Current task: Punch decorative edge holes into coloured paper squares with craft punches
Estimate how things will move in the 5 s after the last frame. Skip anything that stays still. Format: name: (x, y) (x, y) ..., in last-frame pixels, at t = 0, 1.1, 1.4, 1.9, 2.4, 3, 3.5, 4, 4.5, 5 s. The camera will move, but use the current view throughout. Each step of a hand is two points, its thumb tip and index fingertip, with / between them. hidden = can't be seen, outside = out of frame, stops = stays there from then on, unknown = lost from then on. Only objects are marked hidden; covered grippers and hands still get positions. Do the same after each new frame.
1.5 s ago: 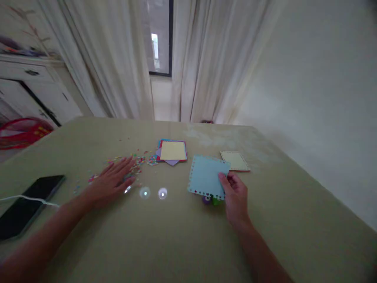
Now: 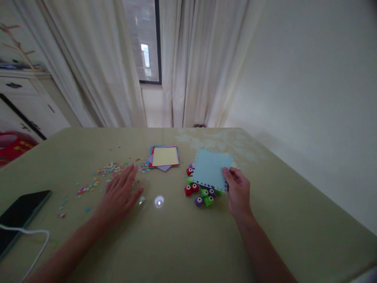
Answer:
light blue paper square with punched edges: (211, 170) (198, 174) (191, 169) (181, 183) (144, 189) (152, 177) (198, 198) (169, 208) (157, 225) (157, 223)
bunch of red, purple and green craft punches: (201, 188) (185, 188) (181, 189) (160, 199) (142, 191) (123, 183) (126, 184) (124, 181) stops
green craft punch: hidden hidden hidden hidden hidden hidden hidden (139, 194) (143, 203) (174, 213)
left hand: (139, 188)/(138, 170) (217, 194)/(217, 186) (212, 188)/(211, 179) (200, 200)/(204, 192) (164, 208)/(171, 200) (146, 202)/(153, 195) (151, 189)/(149, 173) (130, 206)/(146, 196) (133, 213)/(144, 200) (155, 230)/(155, 205)
right hand: (222, 167)/(224, 171) (204, 165)/(209, 168) (192, 157)/(198, 162) (182, 168)/(189, 174) (153, 173)/(156, 177) (167, 169)/(170, 176) (206, 186)/(208, 191) (175, 193)/(179, 192) (168, 213)/(172, 195) (166, 220)/(171, 222)

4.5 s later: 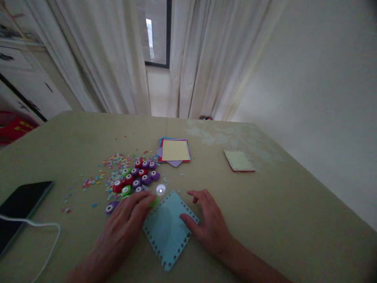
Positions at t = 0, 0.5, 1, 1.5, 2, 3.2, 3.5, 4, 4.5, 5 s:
light blue paper square with punched edges: (170, 229) (170, 226) (163, 248) (164, 257) (169, 261) (164, 253) (162, 249) stops
green craft punch: (154, 202) (190, 218) (195, 210) (187, 220) (187, 225) (183, 222) (181, 220) (183, 222) stops
left hand: (144, 213)/(155, 200) (168, 232)/(167, 205) (149, 258)/(167, 221) (151, 263)/(162, 238) (165, 241)/(169, 222) (167, 249)/(173, 225) (165, 245)/(175, 226) (165, 242)/(175, 224) stops
right hand: (182, 216)/(185, 196) (182, 227)/(186, 227) (191, 217)/(193, 213) (180, 235)/(183, 219) (179, 244)/(186, 229) (185, 227)/(184, 214) (185, 222)/(182, 216) (184, 226)/(181, 218) (184, 226)/(182, 219) (195, 208)/(202, 220)

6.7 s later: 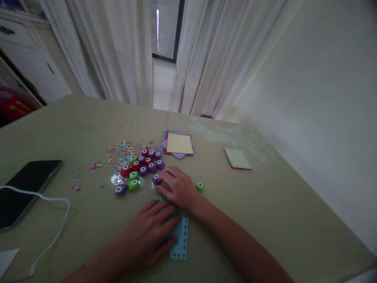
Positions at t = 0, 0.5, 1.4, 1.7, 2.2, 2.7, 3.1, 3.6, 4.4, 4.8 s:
purple craft punch: (157, 180) (174, 177) (189, 193) (187, 196) stops
left hand: (174, 234)/(182, 218) (170, 228)/(177, 215) (168, 223)/(175, 203) (170, 223)/(175, 205) (170, 224)/(177, 204) (171, 224)/(179, 203) (173, 223)/(179, 199) (172, 225)/(177, 206) stops
right hand: (152, 186)/(156, 179) (171, 178)/(172, 173) (187, 198)/(186, 191) (185, 200)/(184, 195) (187, 202)/(186, 197) (186, 203)/(184, 199) (184, 203)/(181, 197) (184, 202)/(181, 196) (185, 202)/(182, 196) (195, 180)/(200, 199)

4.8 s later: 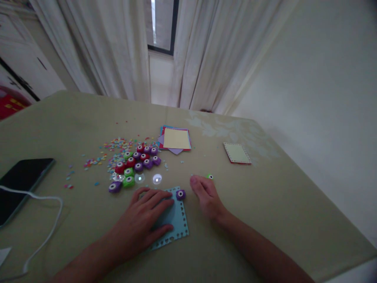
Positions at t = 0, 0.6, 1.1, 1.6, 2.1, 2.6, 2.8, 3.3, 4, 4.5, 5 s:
purple craft punch: (181, 195) (181, 195) (193, 186) (201, 175) stops
green craft punch: (129, 182) (129, 182) (129, 182) (152, 195) (177, 209) (188, 191) stops
left hand: (169, 221)/(174, 203) (169, 222)/(175, 204) (166, 211)/(168, 196) (142, 185)/(149, 178) (166, 222)/(175, 210) (165, 212)/(168, 201) (163, 211)/(167, 201) (165, 212)/(172, 200) (165, 211)/(172, 198) (163, 202)/(167, 195) (164, 202)/(168, 195)
right hand: (191, 176)/(196, 195) (185, 176)/(191, 194) (191, 186)/(190, 187) (189, 188)/(186, 185) (174, 220)/(172, 209) (189, 190)/(186, 189) (190, 189)/(186, 182) (187, 199)/(187, 189) (184, 197)/(190, 191) stops

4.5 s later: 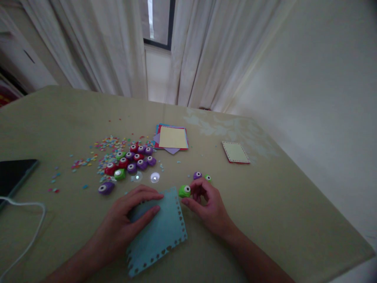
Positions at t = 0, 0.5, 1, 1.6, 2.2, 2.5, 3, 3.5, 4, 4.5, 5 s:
green craft punch: (185, 191) (183, 192) (184, 193) (184, 192) (176, 200) (179, 195) (178, 196) (191, 182) stops
left hand: (157, 206)/(162, 198) (158, 207)/(162, 198) (158, 206)/(162, 198) (158, 207)/(163, 199) (160, 218)/(168, 204) (159, 239)/(171, 204) (157, 240)/(170, 202) (171, 201)/(179, 192) (197, 175)/(200, 173) (196, 179)/(197, 176) (181, 162)/(186, 160)
right hand: (180, 199)/(189, 193) (179, 200)/(188, 194) (180, 200)/(189, 193) (180, 200)/(189, 192) (173, 206)/(178, 198) (178, 200)/(180, 192) (179, 201)/(179, 192) (185, 189)/(186, 185) (209, 171)/(208, 180) (210, 171)/(209, 181) (190, 187)/(188, 183)

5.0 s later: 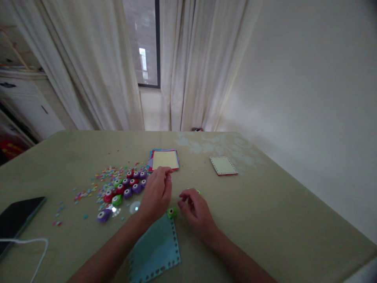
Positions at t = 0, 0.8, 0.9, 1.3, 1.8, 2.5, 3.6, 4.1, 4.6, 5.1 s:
light blue paper square with punched edges: (154, 251) (153, 262) (153, 262) (157, 261) (163, 235) (169, 210) (163, 203) (163, 210) (164, 233) (167, 231)
stack of punched paper squares: (223, 165) (223, 165) (223, 165) (223, 165) (223, 165) (223, 165) (215, 159) (180, 205) (165, 224) (167, 225)
left hand: (169, 181)/(175, 179) (155, 226)/(150, 232) (155, 227)/(150, 231) (157, 229)/(154, 232) (149, 212)/(144, 226) (157, 219)/(150, 229) (152, 213)/(151, 217) (154, 214)/(156, 214) (155, 229)/(158, 224) (159, 233)/(159, 224)
right hand: (178, 203)/(178, 200) (162, 231)/(166, 213) (162, 232)/(166, 213) (162, 239)/(168, 230) (176, 211)/(183, 217) (204, 176)/(205, 178) (209, 165)/(212, 161) (179, 211)/(178, 203) (164, 229)/(169, 211) (161, 235)/(172, 223)

